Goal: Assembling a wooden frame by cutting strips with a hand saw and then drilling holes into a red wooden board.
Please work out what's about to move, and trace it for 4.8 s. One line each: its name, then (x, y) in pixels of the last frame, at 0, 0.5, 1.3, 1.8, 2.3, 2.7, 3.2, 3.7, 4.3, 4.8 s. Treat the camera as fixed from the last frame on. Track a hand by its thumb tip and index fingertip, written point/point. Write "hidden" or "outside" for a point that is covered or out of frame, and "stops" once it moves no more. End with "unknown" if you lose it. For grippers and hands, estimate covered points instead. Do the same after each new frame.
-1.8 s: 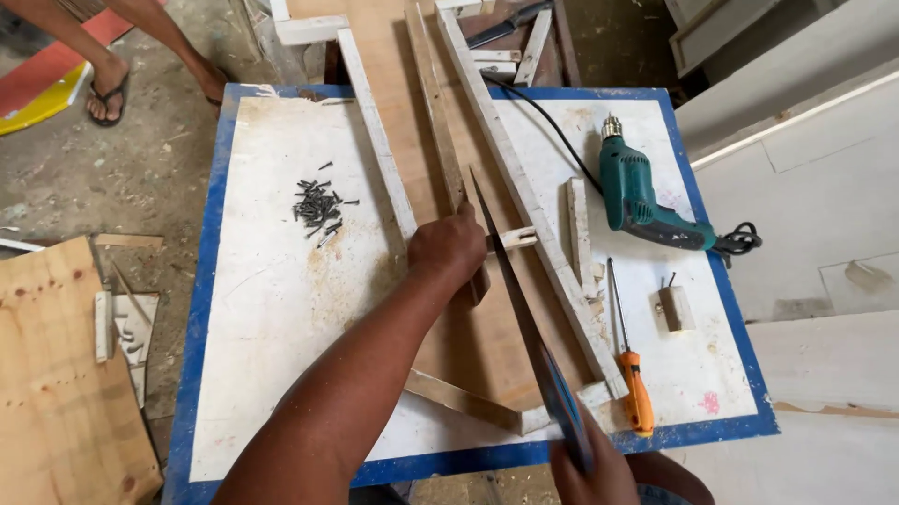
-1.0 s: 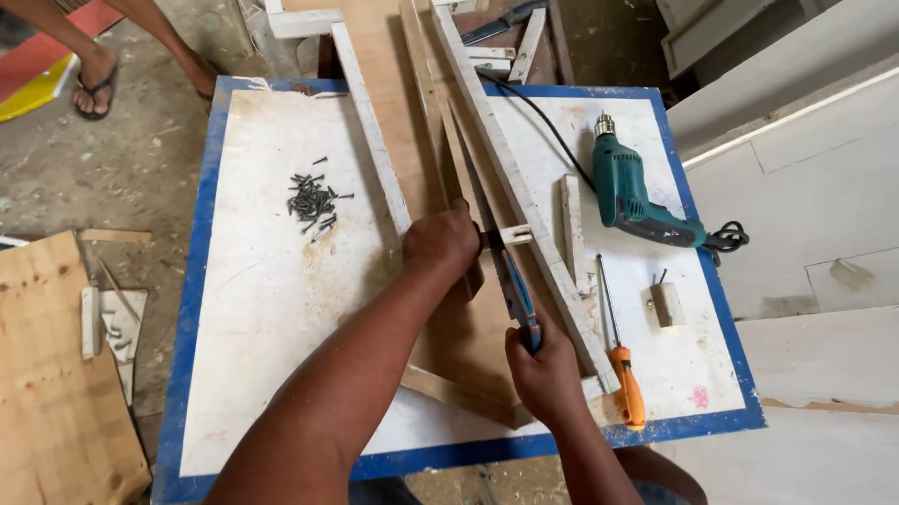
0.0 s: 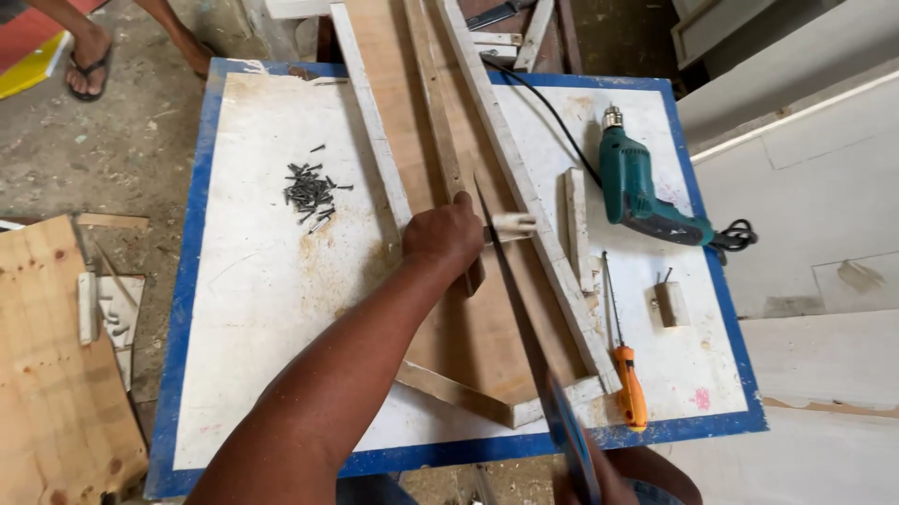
hand saw with blue handle: (541, 368) (539, 278) (500, 228) (498, 224) (506, 276) (541, 370) (514, 298) (498, 232) (497, 231) (492, 223)
right hand: (562, 487)/(580, 420) (542, 375)/(536, 360) (509, 313)/(504, 301) (505, 281)/(502, 284) (517, 357)/(516, 345) (588, 441)/(556, 456) (530, 388)/(533, 356) (510, 317)/(505, 309) (508, 311)/(505, 311) (505, 301)/(499, 291)

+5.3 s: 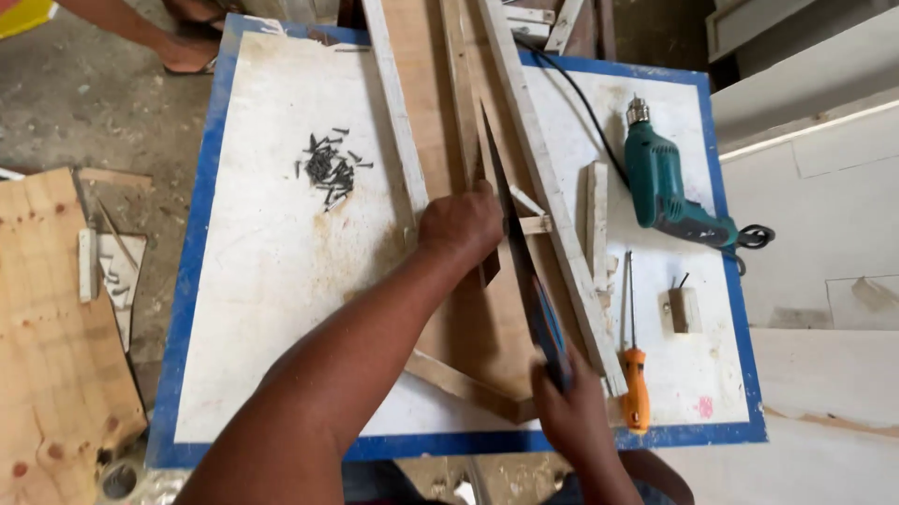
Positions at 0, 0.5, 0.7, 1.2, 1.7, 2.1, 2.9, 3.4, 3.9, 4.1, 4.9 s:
hand saw with blue handle: (527, 278) (545, 353) (512, 222) (515, 234) (548, 372) (512, 225) (559, 374) (557, 387) (547, 350) (556, 382) (512, 231)
left hand: (484, 211)/(480, 205) (483, 213)/(478, 206) (480, 199)/(475, 202) (479, 208)/(477, 198) (481, 204)/(478, 189) (482, 204)/(477, 200) (489, 190)/(475, 180) (482, 196)/(469, 179) (491, 195)/(476, 192) (488, 196)/(476, 187) (480, 197)/(476, 190)
right hand: (537, 364)/(537, 349) (564, 460)/(575, 411) (520, 301)/(514, 286) (510, 314)/(518, 289) (561, 485)/(590, 439) (523, 301)/(527, 270) (584, 498)/(599, 426) (565, 484)/(583, 433) (560, 471)/(582, 405) (551, 467)/(576, 404) (514, 312)/(525, 280)

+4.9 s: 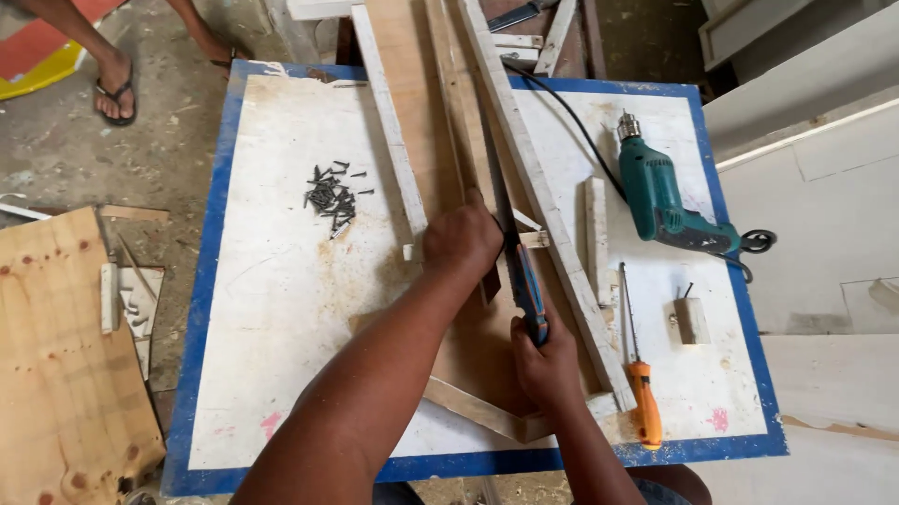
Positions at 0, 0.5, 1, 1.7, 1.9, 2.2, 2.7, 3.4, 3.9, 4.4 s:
hand saw with blue handle: (513, 245) (560, 406) (526, 290) (536, 321) (509, 239) (536, 234) (631, 282) (634, 300) stops
short white wooden strip: (455, 248) (457, 247) (457, 242) (455, 244) (458, 241) (452, 241) (446, 284) (283, 363) stops
small wood offcut: (527, 220) (527, 220) (527, 220) (527, 220) (527, 220) (527, 220) (527, 220) (507, 219) (577, 195) (576, 254)
small wood offcut: hidden hidden hidden hidden (521, 235) (521, 235) (521, 235) (506, 235) (577, 211) (570, 263)
left hand: (480, 214)/(475, 207) (485, 213)/(475, 202) (478, 214)/(472, 202) (480, 213)/(473, 205) (487, 211)/(481, 209) (479, 209)/(476, 206) (510, 178)/(470, 168) (338, 358)/(316, 324) (340, 356)/(317, 325) (338, 360)/(317, 337)
right hand: (518, 325)/(528, 293) (577, 484)/(591, 428) (539, 369)/(537, 370) (552, 411)/(565, 375) (521, 317)/(528, 279) (543, 317)/(549, 278) (643, 376)/(663, 327) (521, 238)/(512, 188) (560, 227)/(579, 193) (547, 298)/(562, 270)

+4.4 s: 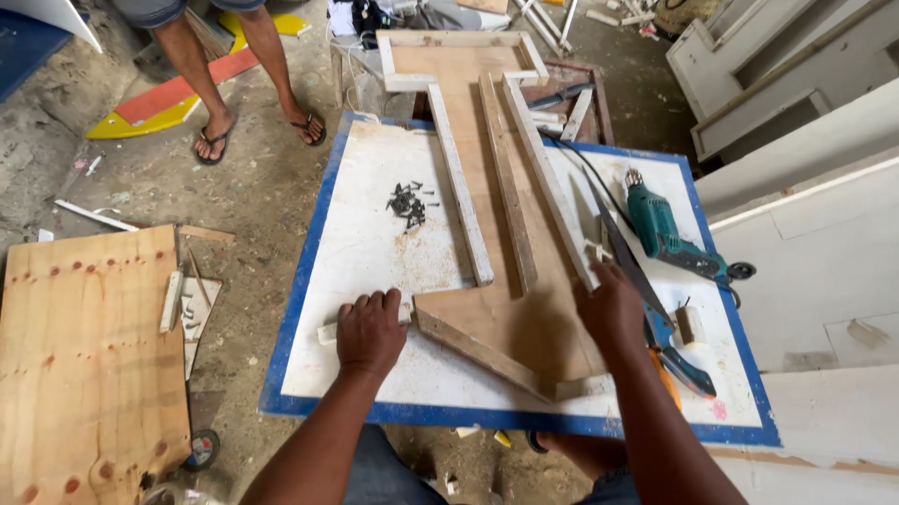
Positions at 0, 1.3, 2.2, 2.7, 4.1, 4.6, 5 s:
long wooden strip: (506, 175) (506, 175) (506, 175) (506, 175) (504, 172) (369, 205) (354, 206)
short white wooden strip: (365, 324) (470, 291) (458, 295) (458, 293) (451, 297) stops
left hand: (405, 327)/(394, 303) (465, 310)/(461, 271) (412, 307)/(424, 288) (401, 313)/(412, 284) (400, 312)/(411, 282) (366, 277)/(357, 269) (343, 322)/(321, 283)
right hand: (576, 284)/(587, 265) (513, 350)/(508, 331) (463, 330)/(506, 296) (474, 324)/(509, 285) (516, 249)/(521, 246) (368, 324)/(380, 314) (470, 336)/(474, 307)

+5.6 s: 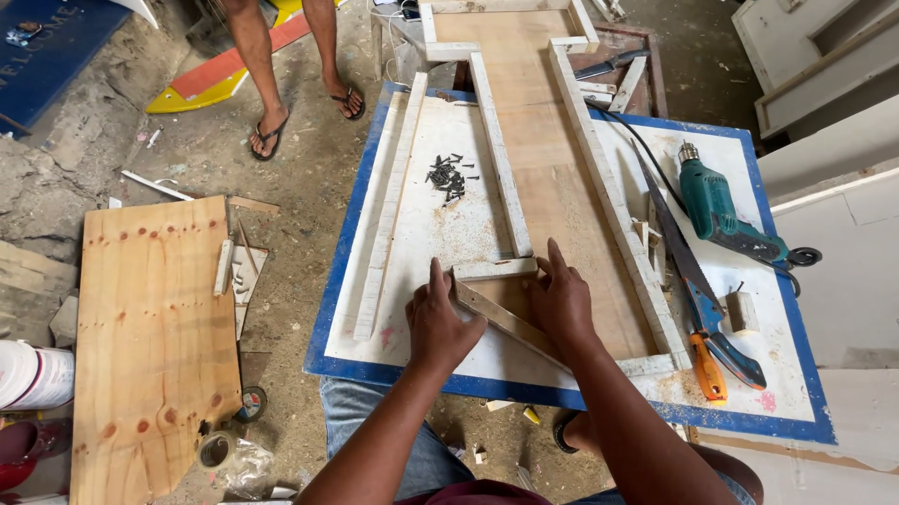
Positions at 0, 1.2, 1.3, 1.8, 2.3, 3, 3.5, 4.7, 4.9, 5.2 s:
short white wooden strip: (494, 268) (512, 251) (515, 249) (499, 269) (489, 270) (490, 269) (490, 267) (492, 268) stops
left hand: (478, 324)/(433, 259) (519, 259)/(510, 239) (508, 259)/(509, 236) (431, 289)/(431, 257) (445, 308)/(439, 258) (453, 315)/(438, 261) (459, 317)/(437, 262) (434, 275)/(456, 246) (436, 281)/(457, 246) (487, 332)/(499, 283)
right hand: (527, 288)/(553, 241) (530, 280)/(544, 240) (539, 268)/(565, 224) (528, 267)/(541, 263) (524, 275)/(537, 259) (527, 275)/(539, 251) (524, 275)/(545, 241) (526, 275)/(549, 241) (527, 274)/(547, 242) (527, 273)/(541, 255)

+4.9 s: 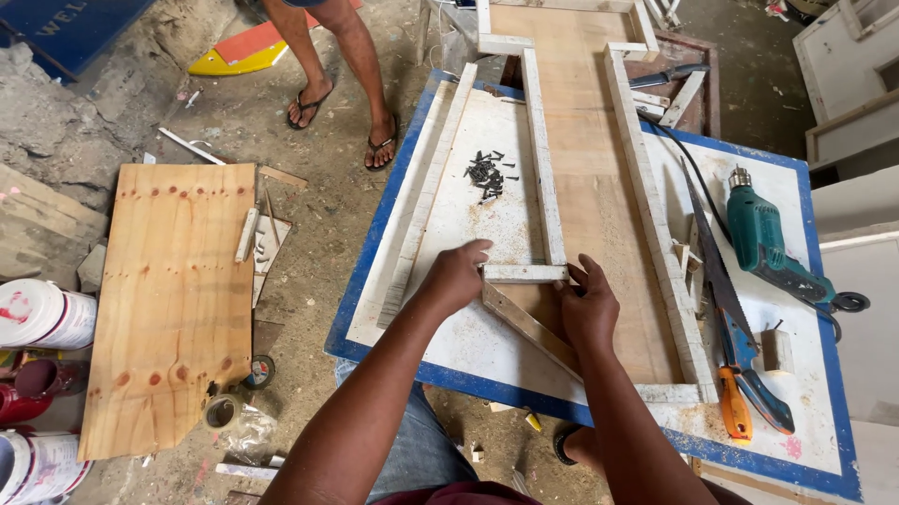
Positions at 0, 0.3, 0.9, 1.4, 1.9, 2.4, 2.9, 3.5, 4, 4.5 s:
wooden frame with red backing board: (590, 175) (590, 175) (590, 175) (590, 175) (590, 183) (601, 193) (703, 154) (735, 154) (584, 158) (520, 189)
short white wooden strip: (525, 274) (532, 272) (529, 277) (539, 275) (562, 242) (551, 211) (614, 185) (616, 159) (531, 216) (435, 275)
left hand: (469, 280)/(494, 247) (513, 339)/(532, 291) (520, 346)/(518, 305) (534, 347)/(522, 305) (557, 257)/(547, 240) (567, 251)/(541, 225) (650, 214)/(630, 209) (655, 186)/(625, 179) (575, 246)/(568, 216) (468, 303)/(462, 270)
right hand: (559, 285)/(584, 254) (559, 283)/(575, 266) (551, 288)/(575, 273) (637, 317)/(657, 300) (677, 373)/(709, 362) (739, 375)/(756, 356) (819, 353)/(850, 309) (790, 348)/(865, 280) (526, 361)/(574, 261) (641, 291)/(695, 301)

